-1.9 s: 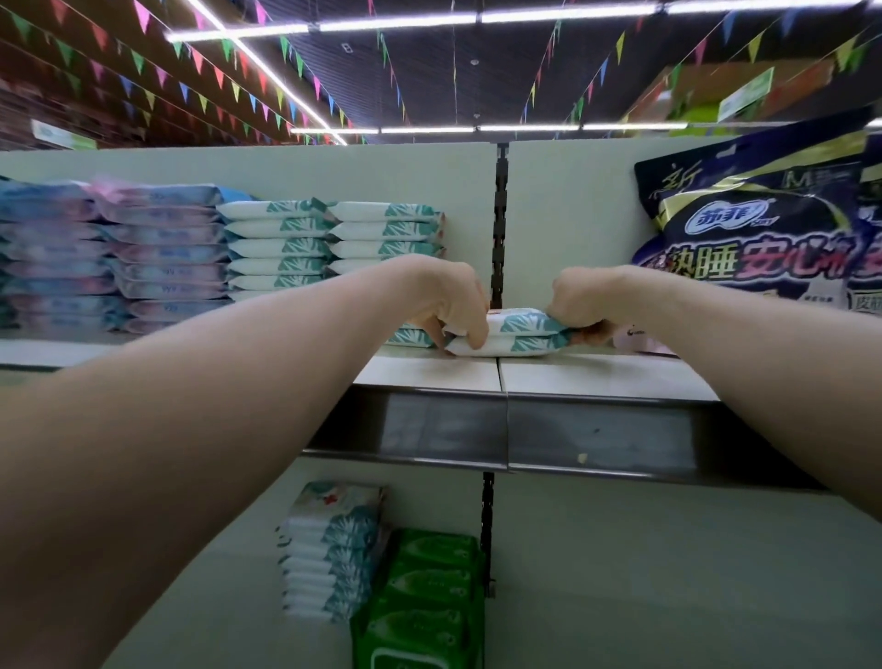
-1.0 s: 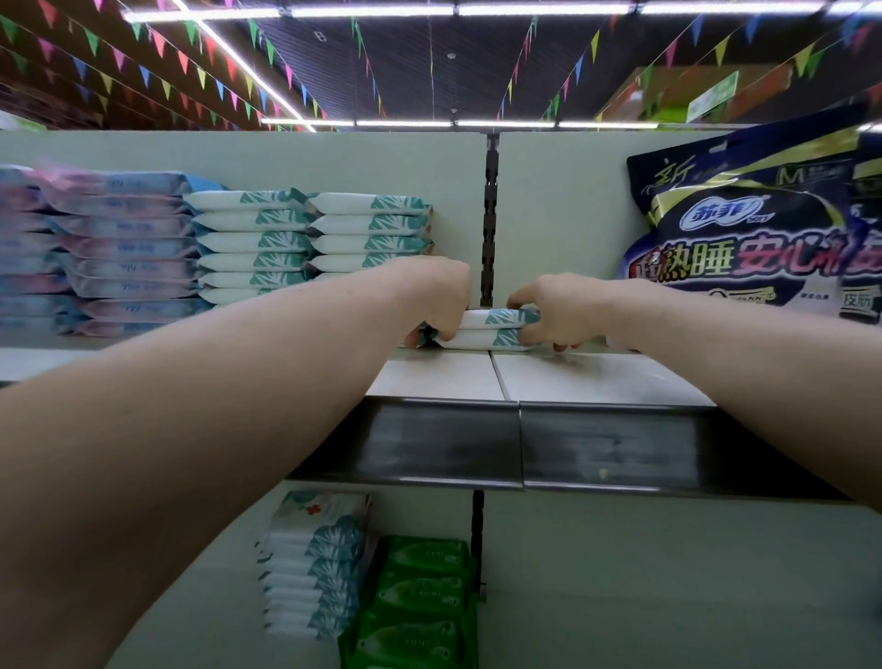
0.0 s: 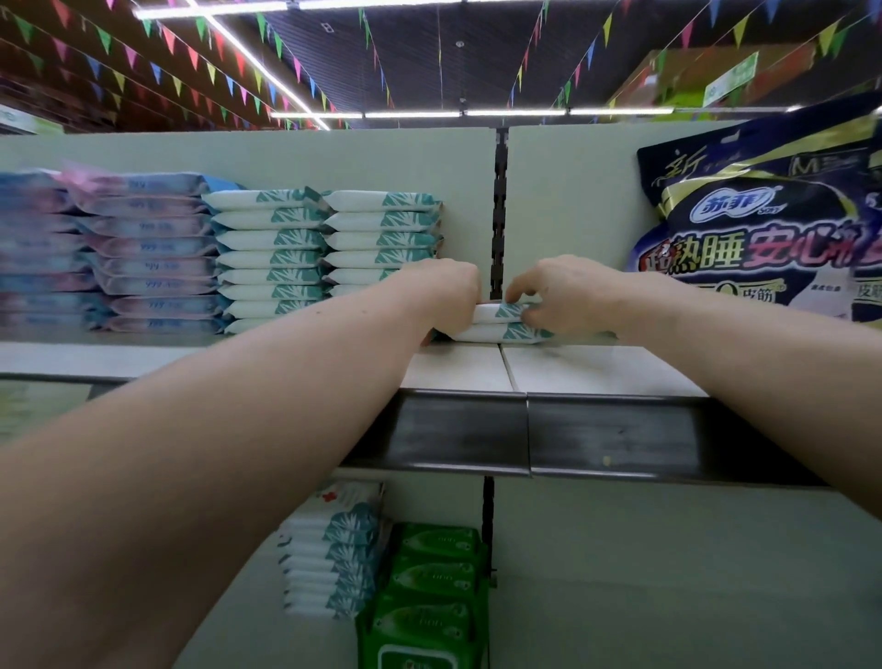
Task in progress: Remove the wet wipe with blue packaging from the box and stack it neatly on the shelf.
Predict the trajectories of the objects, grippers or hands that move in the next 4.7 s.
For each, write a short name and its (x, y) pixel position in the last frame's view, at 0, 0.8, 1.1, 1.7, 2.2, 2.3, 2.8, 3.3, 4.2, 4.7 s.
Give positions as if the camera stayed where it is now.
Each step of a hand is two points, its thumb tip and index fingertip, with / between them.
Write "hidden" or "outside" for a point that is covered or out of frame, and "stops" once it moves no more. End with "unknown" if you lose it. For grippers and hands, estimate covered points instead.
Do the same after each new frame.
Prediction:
white and green wet wipe packs: (499, 323) (490, 368) (490, 368) hidden hidden hidden hidden hidden hidden hidden
left hand: (451, 305)/(465, 309) (205, 309)/(227, 310) outside unknown
right hand: (524, 308)/(503, 301) (292, 311)/(275, 327) outside unknown

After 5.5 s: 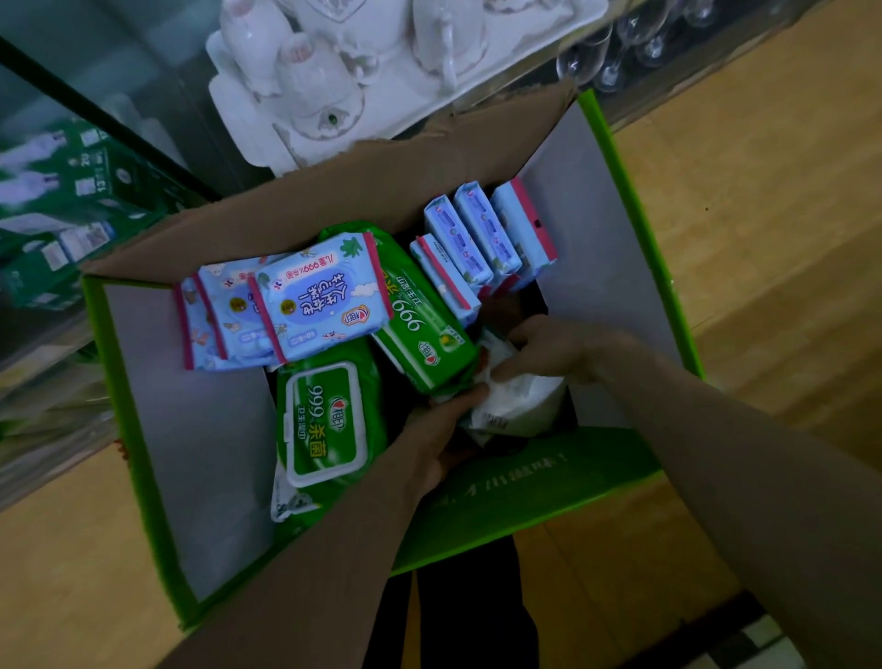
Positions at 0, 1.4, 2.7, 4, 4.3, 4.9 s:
white and green wet wipe packs: (515, 395) (454, 365) (452, 342) (412, 298) (428, 307) hidden
left hand: (495, 385)/(483, 383) (421, 318)/(436, 333) (455, 339)/(465, 338) (362, 245)/(367, 276) (428, 213)/(421, 280) unknown
right hand: (491, 377)/(499, 361) (495, 340)/(492, 308) (434, 301)/(447, 300) (431, 278)/(427, 303) (494, 253)/(466, 311) unknown

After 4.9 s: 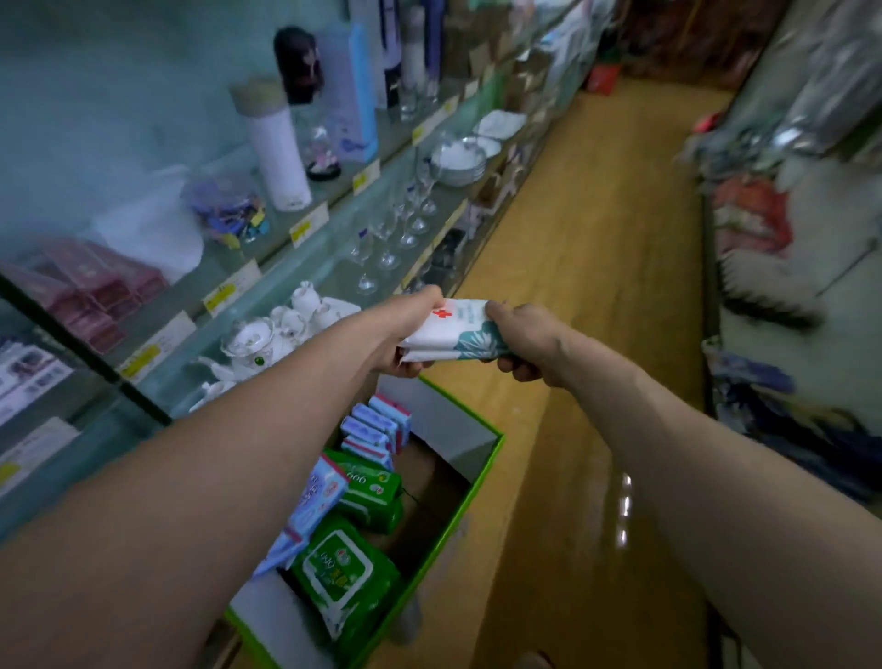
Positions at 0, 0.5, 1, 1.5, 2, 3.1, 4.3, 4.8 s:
white and green wet wipe packs: (452, 331) outside hidden hidden hidden hidden hidden hidden
left hand: (443, 304)/(440, 324) outside unknown
right hand: (492, 304)/(482, 340) outside unknown

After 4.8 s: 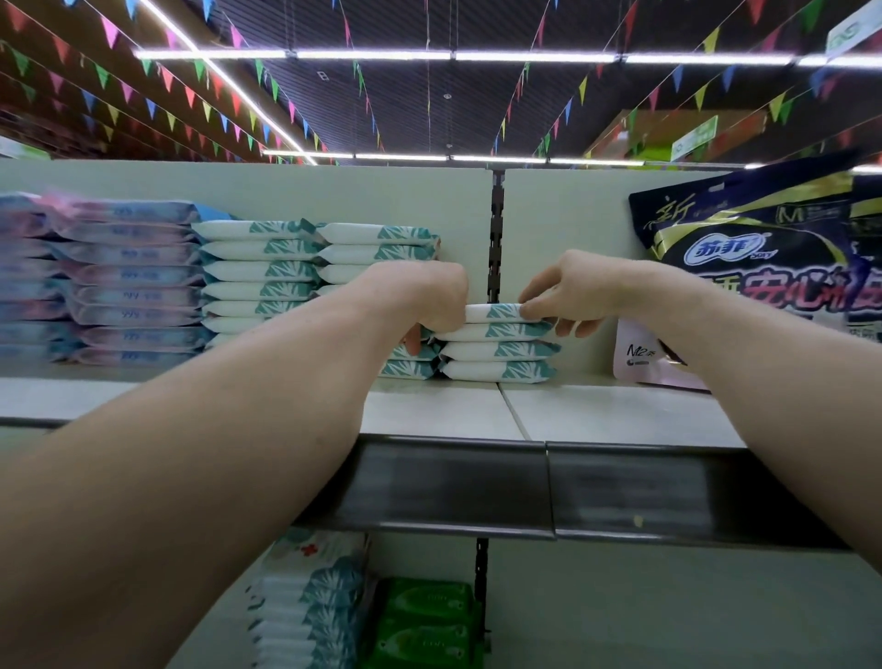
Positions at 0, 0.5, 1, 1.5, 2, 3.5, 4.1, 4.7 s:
left hand: (439, 303)/(447, 317) (425, 308)/(448, 320) (448, 318)/(456, 326) (443, 302)/(448, 321) (447, 296)/(464, 291) unknown
right hand: (517, 305)/(512, 307) (529, 342)/(516, 315) (504, 323)/(493, 308) (520, 312)/(505, 315) (516, 311)/(497, 311) unknown

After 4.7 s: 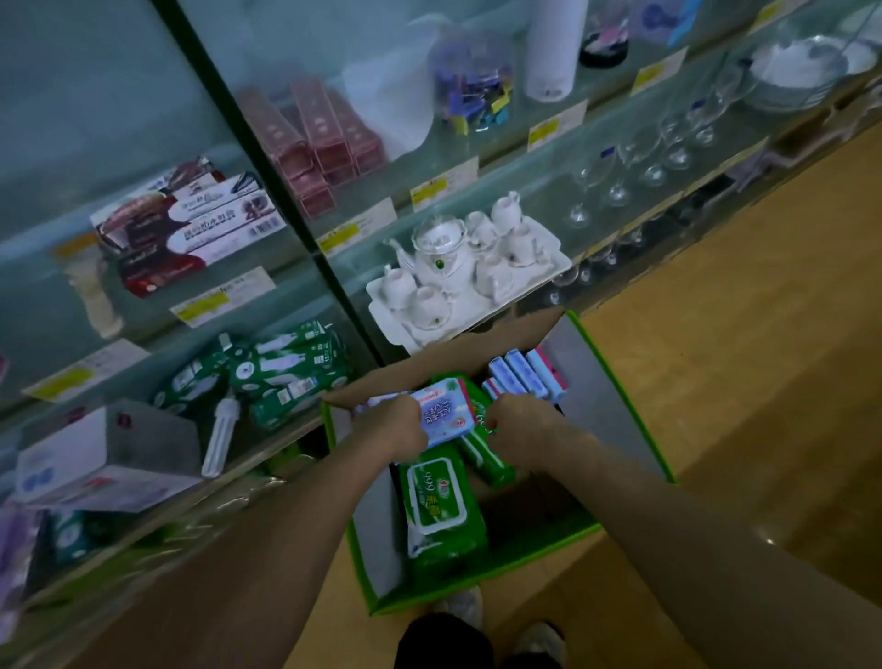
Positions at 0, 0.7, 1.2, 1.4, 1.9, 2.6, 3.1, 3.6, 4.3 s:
blue wet wipe packs: (438, 412) (429, 414) (424, 415) (425, 414) (430, 418) (490, 373) (604, 324) outside hidden
left hand: (423, 435)/(412, 442) (394, 403)/(373, 402) (412, 401)/(394, 413) (428, 389)/(413, 407) (421, 382)/(432, 410) (492, 342)/(495, 363) (623, 294)/(613, 313) outside unknown
right hand: (491, 428)/(491, 419) (447, 410)/(465, 402) (435, 403)/(453, 402) (441, 404)/(451, 401) (434, 385)/(446, 407) (492, 355)/(496, 364) (647, 296)/(631, 308) outside unknown

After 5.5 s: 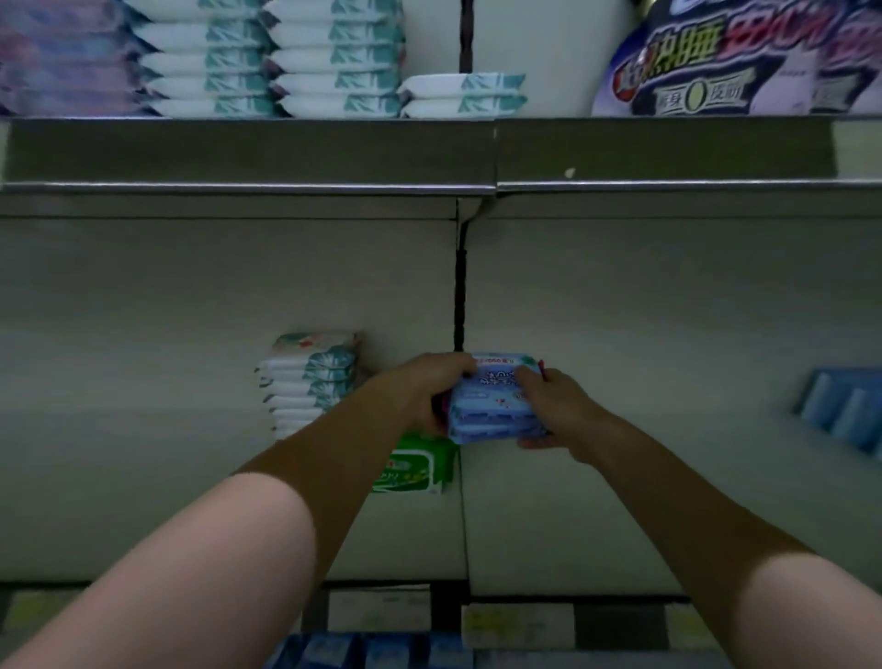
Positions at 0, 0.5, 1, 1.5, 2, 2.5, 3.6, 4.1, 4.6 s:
blue wet wipe packs: (493, 397) (517, 410) (509, 420) (513, 420) (511, 417) (507, 418) (512, 416) (523, 427) (523, 427)
left hand: (483, 377)/(486, 388) (505, 405)/(503, 406) (492, 411)/(491, 409) (491, 439)/(490, 397) (487, 427)/(490, 389) (476, 423)/(486, 400) (488, 413)/(497, 383) (534, 397)/(545, 356) (547, 377)/(558, 339)
right hand: (516, 365)/(511, 381) (536, 396)/(529, 410) (521, 410)/(527, 414) (525, 433)/(518, 402) (527, 443)/(518, 402) (524, 426)/(518, 392) (532, 426)/(526, 384) (572, 407)/(571, 355) (593, 392)/(590, 339)

